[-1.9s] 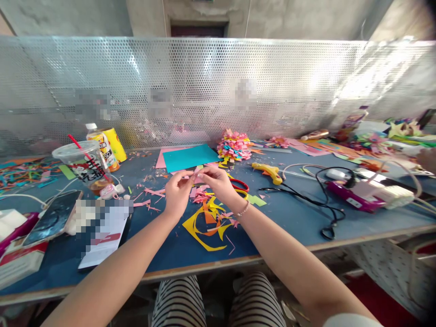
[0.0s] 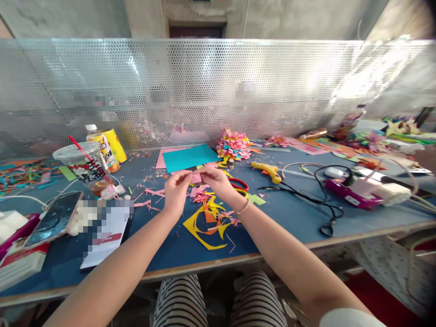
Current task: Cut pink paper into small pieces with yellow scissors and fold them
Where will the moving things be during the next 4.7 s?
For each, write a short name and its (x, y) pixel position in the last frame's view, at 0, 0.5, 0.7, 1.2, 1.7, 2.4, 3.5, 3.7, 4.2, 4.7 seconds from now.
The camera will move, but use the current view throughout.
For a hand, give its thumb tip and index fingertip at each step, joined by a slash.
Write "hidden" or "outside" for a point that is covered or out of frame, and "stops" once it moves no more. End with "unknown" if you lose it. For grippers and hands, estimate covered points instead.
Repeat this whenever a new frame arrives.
small pink paper piece: (196, 177) (197, 177) (197, 178) (193, 176) (193, 178) (196, 180) (198, 182) (197, 181) (190, 175) (187, 176)
yellow scissors with red-lined handles: (235, 184) (235, 184) (235, 184) (235, 184) (235, 184) (235, 184) (235, 184) (235, 184) (222, 184) (221, 180)
right hand: (202, 178)/(193, 175) (199, 176)/(196, 176) (196, 177)/(196, 176) (199, 174)/(199, 169) (196, 174)/(196, 172) (198, 172)/(198, 175) (198, 176)/(199, 176) (198, 178)/(198, 177) (225, 188)/(228, 183) (223, 179)/(227, 178)

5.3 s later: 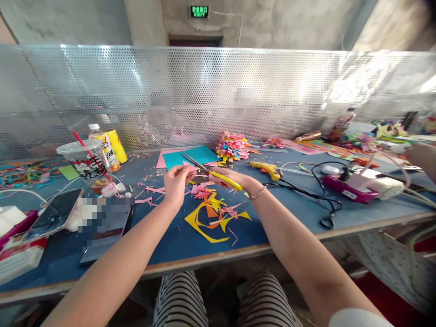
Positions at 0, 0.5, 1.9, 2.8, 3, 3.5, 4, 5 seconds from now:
small pink paper piece: (191, 169) (191, 170) (194, 172) (149, 181) (138, 184) (193, 170) (192, 166) (194, 169)
right hand: (208, 178)/(211, 180) (206, 180)/(213, 184) (207, 181)/(217, 185) (212, 176)/(221, 177) (212, 174)/(220, 174) (208, 176)/(210, 178) (209, 177)/(215, 182) (207, 178)/(215, 182)

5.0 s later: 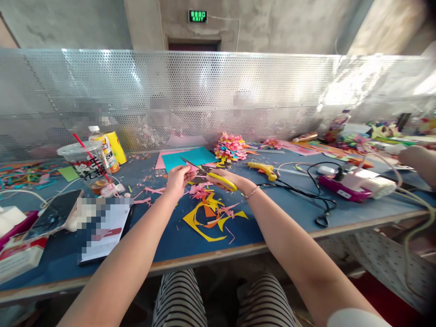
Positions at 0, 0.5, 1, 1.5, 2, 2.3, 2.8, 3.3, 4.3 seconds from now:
left hand: (190, 166)/(188, 167) (192, 167)/(190, 168) (192, 167)/(189, 168) (192, 166)/(190, 167) (197, 172)/(196, 169) (197, 171)/(197, 170) (200, 171)/(197, 170) stops
right hand: (205, 178)/(213, 183) (205, 178)/(213, 184) (205, 177)/(215, 183) (205, 174)/(213, 176) (203, 171)/(201, 172) (202, 172)/(203, 172) (202, 173)/(202, 172) (204, 170)/(200, 169) (203, 170)/(206, 171)

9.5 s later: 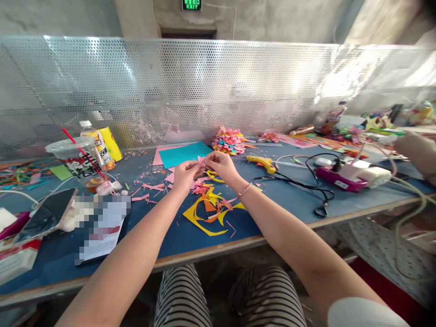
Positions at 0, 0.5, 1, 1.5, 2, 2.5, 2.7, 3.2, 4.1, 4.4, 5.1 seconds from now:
right hand: (204, 161)/(206, 161) (203, 158)/(205, 159) (202, 163)/(206, 166) (201, 162)/(204, 166) (203, 167)/(197, 168) (201, 167)/(201, 167) (199, 168)/(200, 169) (199, 169)/(200, 170) (202, 169)/(202, 168) (202, 168)/(201, 167) (200, 166)/(202, 168)

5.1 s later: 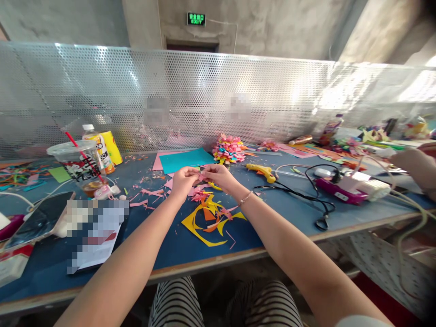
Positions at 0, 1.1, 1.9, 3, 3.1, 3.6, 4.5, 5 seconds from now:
small pink paper piece: (200, 174) (202, 176) (202, 174) (202, 173) (201, 181) (200, 186) stops
yellow paper offcut with tangled scraps: (204, 224) (204, 224) (204, 224) (204, 224) (204, 224) (204, 224) (215, 231) (220, 234)
left hand: (200, 174)/(199, 171) (204, 174)/(201, 175) (204, 171)/(201, 176) (200, 172)/(197, 179) (197, 176)/(193, 183) (198, 191)/(195, 194) (225, 225)/(224, 212) (221, 217)/(222, 217)
right hand: (200, 173)/(203, 175) (201, 173)/(203, 180) (202, 173)/(204, 181) (204, 175)/(203, 179) (202, 190)/(200, 187) (206, 191)/(200, 188) (207, 189)/(203, 186) (209, 188)/(203, 186)

